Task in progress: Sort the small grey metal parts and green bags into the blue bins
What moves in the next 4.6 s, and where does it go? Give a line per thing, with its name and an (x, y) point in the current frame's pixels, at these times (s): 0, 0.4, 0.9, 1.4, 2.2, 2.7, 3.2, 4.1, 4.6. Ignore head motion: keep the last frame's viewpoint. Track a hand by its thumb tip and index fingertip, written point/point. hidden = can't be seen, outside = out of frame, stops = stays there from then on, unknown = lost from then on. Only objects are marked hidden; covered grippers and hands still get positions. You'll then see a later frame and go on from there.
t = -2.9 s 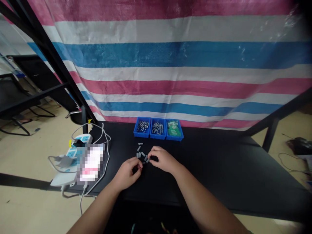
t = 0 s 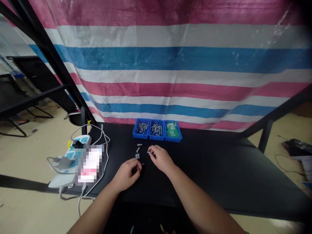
small grey metal cylinder: (149, 152) (157, 154) hidden hidden hidden hidden hidden hidden hidden
small grey metal cylinder: (143, 164) (143, 164) (143, 164) (146, 154) hidden hidden hidden hidden hidden
small grey metal cylinder: (138, 156) (138, 156) (138, 156) (138, 156) (138, 156) (147, 155) (155, 149) hidden hidden
right hand: (151, 153)/(149, 152) (156, 152)/(157, 151) (151, 154)/(151, 149) (148, 156)/(148, 155) (151, 155)/(149, 150) (149, 156)/(147, 155) (156, 150)/(156, 147) (149, 152)/(147, 151) (146, 149)/(142, 142)

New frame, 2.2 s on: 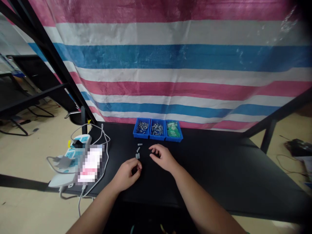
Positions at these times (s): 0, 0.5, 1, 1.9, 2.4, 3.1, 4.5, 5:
small grey metal cylinder: (139, 156) (147, 155) (155, 149) hidden hidden hidden hidden hidden
small grey metal cylinder: (140, 144) (140, 144) (140, 144) (140, 144) (140, 144) (151, 147) hidden hidden
small grey metal cylinder: (138, 150) (138, 150) (138, 150) (138, 150) (138, 150) (138, 150) (152, 142) hidden
right hand: (151, 155)/(149, 149) (150, 155)/(147, 155) (156, 150)/(156, 147) (149, 152)/(147, 151) (147, 149)/(142, 142) (151, 149)/(150, 148) (152, 143)/(153, 142) (154, 144)/(156, 133)

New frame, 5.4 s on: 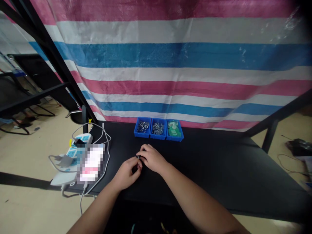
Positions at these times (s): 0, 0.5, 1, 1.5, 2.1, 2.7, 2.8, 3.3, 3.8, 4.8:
blue plastic bin: (143, 127) (143, 127) (143, 127) (143, 127) (136, 141) (141, 138) (140, 138) (141, 139) stops
pile of small metal screws: (143, 126) (143, 126) (143, 126) (143, 126) (134, 141) (139, 140) (138, 140) (141, 141) (143, 142) (150, 150)
small grey metal cylinder: (138, 157) (158, 141) hidden hidden hidden hidden hidden hidden hidden hidden
left hand: (139, 169)/(142, 169) (139, 169)/(142, 170) (139, 169)/(142, 170) (138, 167)/(141, 166) (135, 151)/(131, 149) (136, 143)/(129, 136) (136, 144)/(128, 135) (138, 146)/(126, 134) (142, 149)/(129, 135) (143, 151)/(134, 141)
right hand: (141, 158)/(136, 156) (158, 140)/(159, 141) (154, 144)/(153, 138) (143, 144)/(144, 134) (144, 155)/(146, 145) (147, 153)/(152, 143) stops

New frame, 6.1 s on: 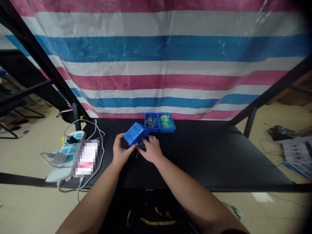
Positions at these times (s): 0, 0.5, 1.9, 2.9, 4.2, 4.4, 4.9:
blue plastic bin: (136, 134) (130, 130) (129, 129) (131, 122) stops
blue plastic bin: (152, 122) (152, 122) (152, 122) (151, 123) (175, 147) (174, 144) (171, 138)
pile of small metal screws: (141, 147) (140, 149) (139, 149) (149, 147) (148, 144) (150, 147) (152, 148)
pile of grey metal cylinders: (152, 122) (152, 122) (152, 122) (150, 123) (174, 146) (173, 145) (169, 139)
left hand: (137, 144)/(127, 134) (129, 138)/(119, 131) (122, 127)/(117, 126) (142, 146)/(139, 137) (168, 162)/(165, 154) (155, 158)/(148, 136) (159, 163)/(149, 136)
right hand: (138, 147)/(140, 139) (139, 146)/(138, 138) (137, 152)/(136, 145) (153, 132)/(151, 130) (179, 147)/(179, 143) (178, 145)/(182, 141) (168, 141)/(181, 134)

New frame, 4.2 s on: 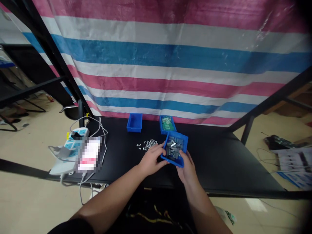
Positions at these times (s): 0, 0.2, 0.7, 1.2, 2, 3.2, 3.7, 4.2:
blue plastic bin: (175, 149) (174, 146) (171, 140) (165, 138) (161, 138) (164, 136) (172, 136) (176, 138)
pile of small metal screws: (150, 144) (152, 147) (153, 148) stops
pile of grey metal cylinders: (175, 148) (173, 147) (169, 141) (161, 140) (158, 140) (157, 147) stops
left hand: (168, 162)/(166, 155) (156, 158)/(150, 137) (159, 164)/(151, 137) (160, 161)/(152, 138) (160, 158)/(153, 139) (160, 160)/(152, 138) stops
right hand: (179, 149)/(179, 146) (178, 148)/(182, 143) (169, 142)/(182, 137) (161, 141)/(175, 133) (158, 143)/(171, 132) (162, 144)/(172, 131) (169, 144)/(181, 134) (176, 145)/(187, 137)

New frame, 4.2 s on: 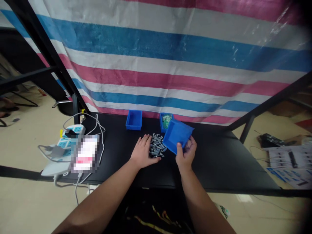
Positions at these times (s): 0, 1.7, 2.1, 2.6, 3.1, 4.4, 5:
blue plastic bin: (177, 136) (154, 121) stops
blue plastic bin: (167, 122) hidden (177, 128) (183, 130) (179, 138) (175, 126) (168, 122)
bunch of small green bags: (167, 121) hidden (177, 125) (184, 128) (179, 138) (152, 147) (152, 147)
left hand: (160, 160)/(152, 136) (149, 129)/(148, 127) (148, 129)/(147, 128) (151, 129)/(151, 125) (155, 162)/(148, 144) (143, 141)/(135, 129) (135, 124)/(132, 118)

